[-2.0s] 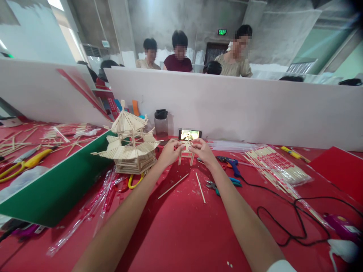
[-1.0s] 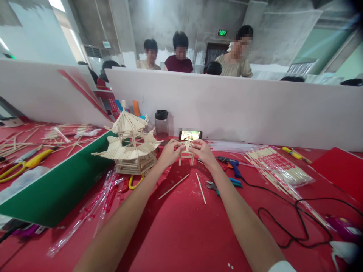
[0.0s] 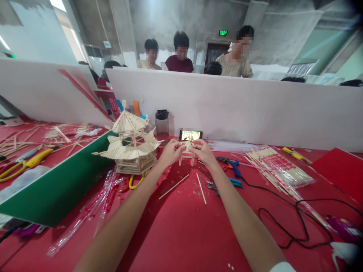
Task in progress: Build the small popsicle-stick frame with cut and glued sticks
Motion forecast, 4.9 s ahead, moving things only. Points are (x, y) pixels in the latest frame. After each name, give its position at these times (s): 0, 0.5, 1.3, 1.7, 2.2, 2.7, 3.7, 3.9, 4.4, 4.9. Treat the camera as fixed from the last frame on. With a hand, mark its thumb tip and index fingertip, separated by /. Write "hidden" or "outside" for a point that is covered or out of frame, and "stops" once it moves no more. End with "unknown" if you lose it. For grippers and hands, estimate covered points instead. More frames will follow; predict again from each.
left hand: (183, 146)/(183, 149) (184, 146)/(182, 151) (184, 146)/(182, 151) (184, 146)/(182, 151) (184, 146)/(181, 151) (184, 146)/(181, 151) (184, 146)/(182, 151) (183, 145)/(183, 149) (184, 157)/(183, 159) (183, 179)/(180, 181)
right hand: (189, 149)/(193, 144) (190, 149)/(193, 144) (189, 149)/(193, 144) (189, 149)/(193, 144) (189, 149)/(193, 144) (189, 149)/(193, 144) (189, 148)/(193, 144) (194, 146)/(197, 142) (203, 158)/(204, 159) (204, 168)/(206, 170)

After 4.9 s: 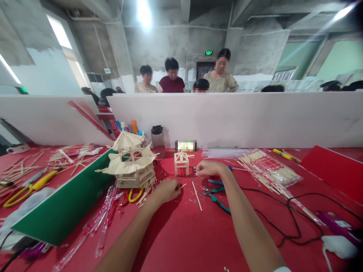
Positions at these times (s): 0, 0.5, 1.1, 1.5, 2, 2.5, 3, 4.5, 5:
long thin wooden stick: (175, 192) (177, 188) (179, 180) (179, 177) (179, 174) (179, 174) (179, 181) (176, 178) (180, 176)
left hand: (179, 189)/(177, 190) (184, 179)/(183, 180) (180, 168)/(180, 171) (182, 168)/(182, 171) (181, 169)/(180, 170) (180, 170)/(179, 172) (179, 173)/(175, 164) (178, 175)/(178, 173) (177, 174)/(177, 174)
right hand: (197, 176)/(200, 177) (197, 178)/(199, 180) (181, 187)/(185, 191) (179, 188)/(182, 193) (182, 185)/(184, 191) (181, 186)/(183, 192) (184, 193)/(186, 199) (177, 188)/(176, 190) (180, 187)/(180, 188)

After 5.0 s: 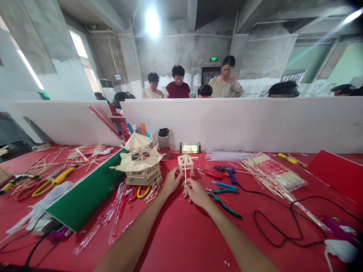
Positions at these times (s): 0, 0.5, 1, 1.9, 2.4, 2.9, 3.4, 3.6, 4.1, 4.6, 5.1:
long thin wooden stick: (185, 175) (186, 176) (186, 176) (186, 176) (187, 176) (186, 176) (187, 176) (186, 175) (173, 182) (187, 175) (186, 178)
left hand: (182, 174)/(182, 173) (181, 174)/(182, 173) (179, 174)/(179, 170) (185, 158)/(183, 161) (186, 158)/(183, 162) (184, 159)/(183, 162) (184, 160)/(182, 161) (182, 157)/(180, 160) (180, 174)/(177, 180) (178, 172)/(179, 173) (177, 169)/(179, 170)
right hand: (184, 186)/(184, 187) (188, 186)/(186, 187) (188, 185)/(187, 186) (188, 186)/(186, 188) (188, 185)/(187, 187) (187, 185)/(186, 188) (187, 184)/(187, 187) (188, 182)/(187, 184) (178, 186)/(176, 188) (188, 180)/(187, 183) (183, 185)/(185, 185)

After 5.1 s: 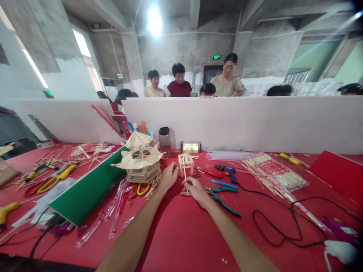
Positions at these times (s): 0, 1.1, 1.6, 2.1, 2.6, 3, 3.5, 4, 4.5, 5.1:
long thin wooden stick: (185, 176) (176, 184) (170, 173) (167, 193) (181, 176) (186, 175) stops
left hand: (177, 168)/(179, 169) (178, 169)/(179, 169) (183, 172)/(183, 170) (182, 174)/(184, 173) (183, 175)/(184, 174) (182, 174)/(182, 175) (182, 174)/(183, 174) (181, 174)/(181, 174) (178, 163)/(179, 162) (182, 156)/(182, 159)
right hand: (182, 183)/(184, 184) (175, 191)/(175, 191) (172, 177)/(170, 180) (178, 199)/(176, 204) (180, 185)/(180, 190) (183, 181)/(182, 184) stops

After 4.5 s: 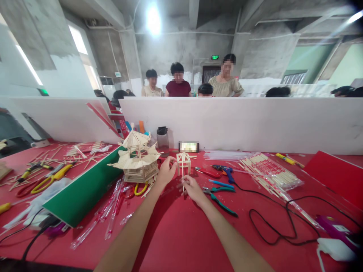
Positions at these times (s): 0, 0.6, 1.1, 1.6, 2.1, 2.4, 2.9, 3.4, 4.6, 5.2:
left hand: (175, 163)/(176, 162) (179, 157)/(179, 159) (181, 157)/(181, 159) (181, 157)/(181, 159) (181, 158)/(180, 159) (181, 159)/(181, 159) (182, 159)/(180, 159) stops

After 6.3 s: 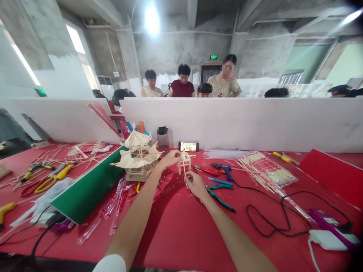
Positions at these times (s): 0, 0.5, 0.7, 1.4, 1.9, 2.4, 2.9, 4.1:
right hand: (186, 177)/(184, 176) (185, 178)/(184, 177) (184, 178)/(183, 178) (184, 178)/(185, 181) (187, 177)/(187, 176) (215, 170)/(213, 170) (203, 179)/(201, 180) (186, 185)/(182, 183)

